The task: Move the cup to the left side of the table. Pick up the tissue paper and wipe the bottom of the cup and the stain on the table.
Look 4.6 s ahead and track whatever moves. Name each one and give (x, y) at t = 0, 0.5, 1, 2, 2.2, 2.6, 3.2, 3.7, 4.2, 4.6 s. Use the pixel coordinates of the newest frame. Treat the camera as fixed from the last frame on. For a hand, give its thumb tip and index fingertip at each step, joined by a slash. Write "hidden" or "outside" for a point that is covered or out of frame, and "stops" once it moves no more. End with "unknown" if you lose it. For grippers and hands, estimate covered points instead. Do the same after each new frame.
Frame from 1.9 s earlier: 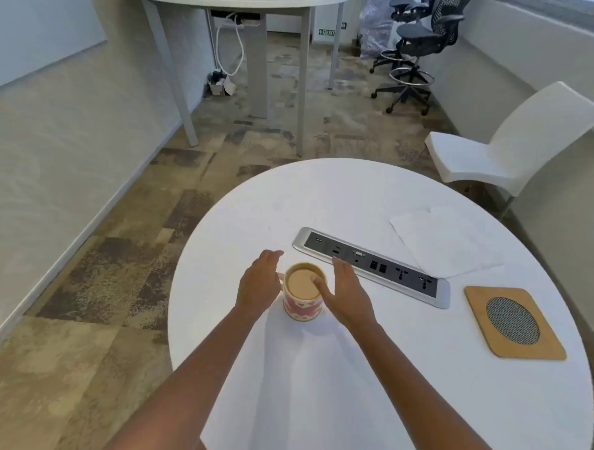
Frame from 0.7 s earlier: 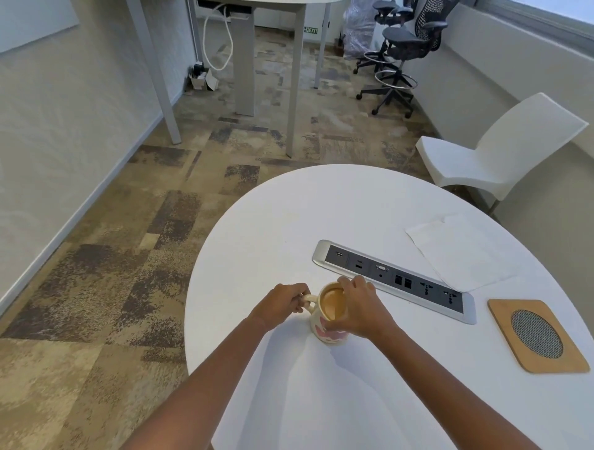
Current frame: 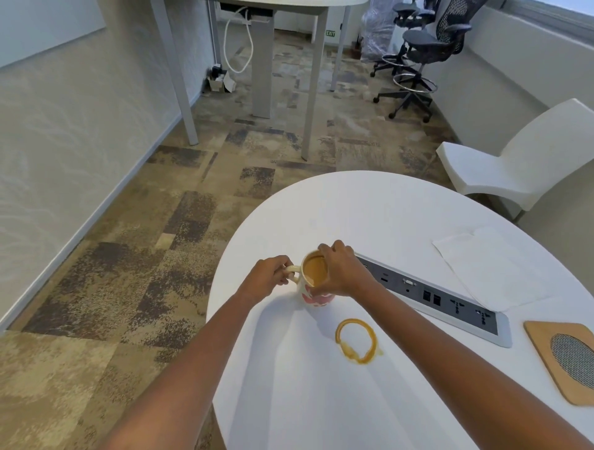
white tissue paper: (488, 269) (488, 269) (488, 269) (488, 269) (488, 269) (490, 268) (492, 269) (494, 269) (466, 253) (456, 291)
left hand: (285, 270)/(292, 274) (284, 270)/(288, 272) (297, 276)/(287, 247) (465, 357)/(452, 340) (475, 327)/(469, 301) (472, 321)/(470, 301) (477, 322)/(470, 305) (496, 315)/(477, 291) (498, 296)/(482, 283) (472, 276)/(481, 275)
right hand: (307, 293)/(319, 251) (304, 290)/(314, 250) (304, 283)/(332, 242) (502, 331)/(496, 316) (512, 314)/(501, 301) (491, 308)/(494, 310) (503, 302)/(495, 304) (549, 263)/(539, 263) (533, 268)/(520, 270) (514, 275)/(499, 270)

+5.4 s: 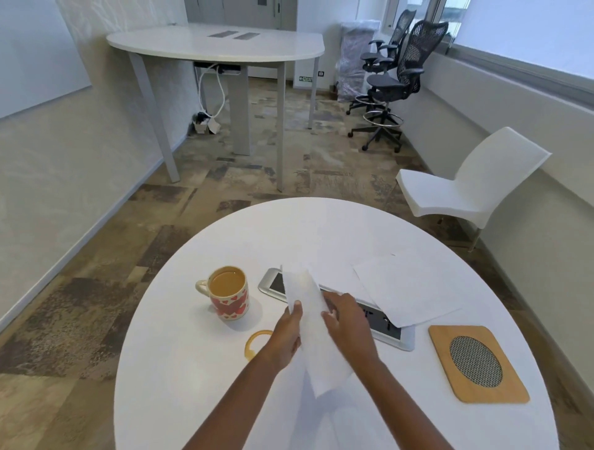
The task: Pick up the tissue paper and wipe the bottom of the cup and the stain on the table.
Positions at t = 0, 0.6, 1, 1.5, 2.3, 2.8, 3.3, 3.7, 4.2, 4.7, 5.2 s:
white tissue paper: (315, 329) (287, 310) (280, 320) (288, 322) (266, 347) (276, 356) (279, 335) (264, 281) (262, 254) (229, 267) (265, 282)
left hand: (300, 302)/(309, 304) (270, 287)/(301, 298) (271, 302)/(282, 311) (273, 304)/(285, 305) (231, 327)/(246, 326) (262, 333)/(261, 322) (246, 311)/(249, 302) (197, 280)/(202, 270) (201, 279)/(209, 282) (206, 283)/(205, 288) (207, 283)/(199, 285)
right hand: (325, 310)/(319, 290) (280, 314)/(274, 293) (271, 317)/(269, 307) (290, 316)/(286, 309) (281, 337)/(274, 331) (305, 342)/(286, 335) (280, 335)/(273, 327) (255, 265)/(262, 249) (262, 236)/(260, 233) (227, 258)/(225, 269) (252, 288)/(248, 283)

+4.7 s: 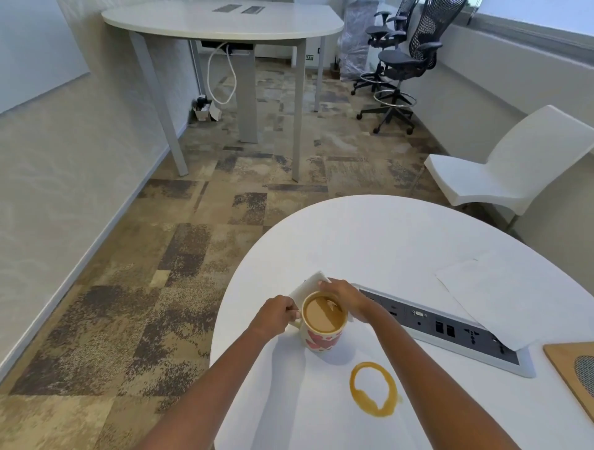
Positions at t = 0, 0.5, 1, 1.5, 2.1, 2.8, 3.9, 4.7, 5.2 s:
mug with red hearts: (323, 321) (324, 322) (324, 322) (323, 319) (324, 320) (324, 321) (321, 326) (319, 325) (317, 306)
white tissue paper: (309, 288) (349, 303) (324, 355) (298, 338) (334, 341) (339, 295) (347, 337) (353, 342) (369, 336)
left hand: (296, 313)/(296, 319) (296, 313)/(295, 318) (296, 313)/(295, 318) (295, 312)/(295, 322) (293, 308)/(295, 317) (292, 311)/(292, 321) (295, 309)/(292, 321) (302, 296)/(297, 317) (296, 273)/(296, 293)
right hand: (317, 282)/(314, 294) (346, 314)/(336, 306) (322, 360)/(333, 339) (303, 347)/(314, 327) (346, 350)/(340, 323) (341, 307)/(319, 307) (336, 353)/(331, 337) (351, 350)/(350, 337) (369, 350)/(364, 329)

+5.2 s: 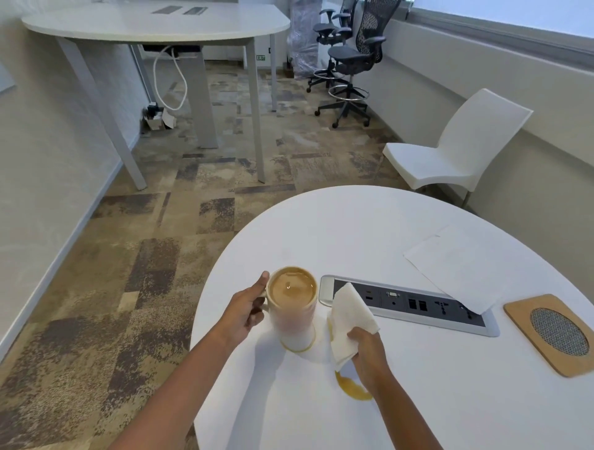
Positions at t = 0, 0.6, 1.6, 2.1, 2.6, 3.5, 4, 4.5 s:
mug with red hearts: (292, 302) (331, 270) (331, 269) (337, 269) (332, 272) (299, 269) (278, 271) (274, 278)
white tissue paper: (348, 323) (327, 310) (347, 326) (349, 309) (311, 317) (353, 318) (320, 309) (305, 326)
left hand: (267, 271)/(270, 292) (303, 235)/(302, 259) (303, 233)/(297, 266) (311, 232)/(300, 261) (305, 237)/(291, 264) (272, 237)/(272, 266) (254, 247)/(255, 261) (249, 256)/(251, 271)
right hand: (349, 336)/(342, 317) (353, 288)/(328, 270) (356, 317)/(338, 298) (350, 299)/(347, 281) (318, 296)/(308, 281) (356, 324)/(348, 305) (312, 325)/(308, 293) (277, 341)/(282, 332)

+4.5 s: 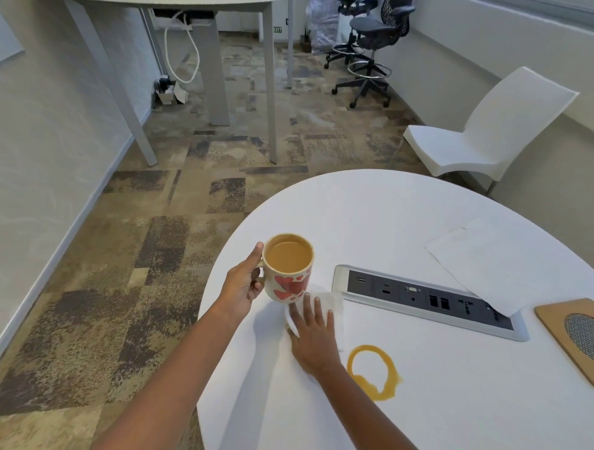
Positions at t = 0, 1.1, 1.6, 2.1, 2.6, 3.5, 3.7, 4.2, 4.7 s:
mug with red hearts: (287, 267) (297, 276) (308, 277) (313, 288) (314, 294) (314, 301) stops
white tissue paper: (316, 317) (300, 334) (303, 361) (316, 393) (405, 351) (455, 362) (462, 361) (411, 332) (385, 348)
left hand: (261, 242)/(263, 258) (274, 256)/(269, 274) (284, 258)/(278, 278) (290, 268)/(285, 288) (290, 277)/(290, 295) (275, 293)/(291, 310) (273, 324)/(271, 321) (319, 373)/(307, 373) (314, 368)/(305, 368)
right hand: (287, 332)/(291, 322) (298, 361)/(282, 337) (295, 384)/(281, 368) (318, 379)/(302, 368) (418, 333)/(392, 332) (463, 345)/(448, 348) (471, 343)/(449, 342) (405, 337)/(399, 313) (360, 355)/(355, 329)

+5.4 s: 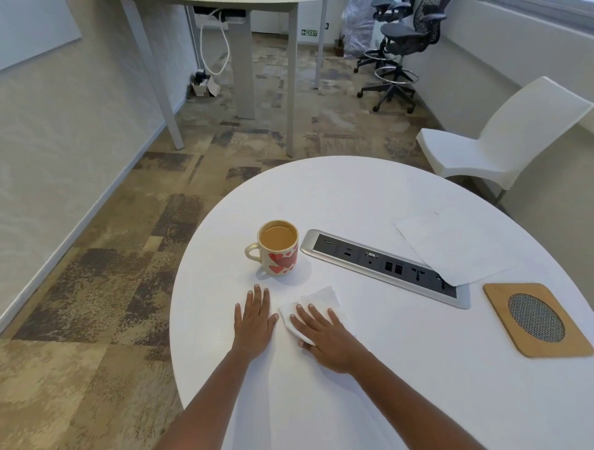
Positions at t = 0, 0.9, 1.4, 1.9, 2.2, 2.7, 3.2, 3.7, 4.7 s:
white tissue paper: (311, 314) (346, 326) (362, 324) (343, 319) (344, 323) (336, 328) (330, 344) (326, 331) (385, 341)
left hand: (267, 299)/(265, 306) (278, 304)/(265, 298) (274, 314)/(264, 289) (278, 309)/(263, 289) (274, 312)/(265, 287) (275, 314)/(264, 288) (278, 309)/(264, 289) (278, 309)/(265, 289) (268, 323)/(263, 311)
right hand: (303, 343)/(290, 312) (348, 309)/(344, 336) (374, 317)/(365, 310) (375, 340)/(349, 318) (372, 358)/(350, 334) (340, 359)/(332, 325) (350, 379)/(338, 346) (329, 359)/(326, 367) (397, 351)/(391, 338)

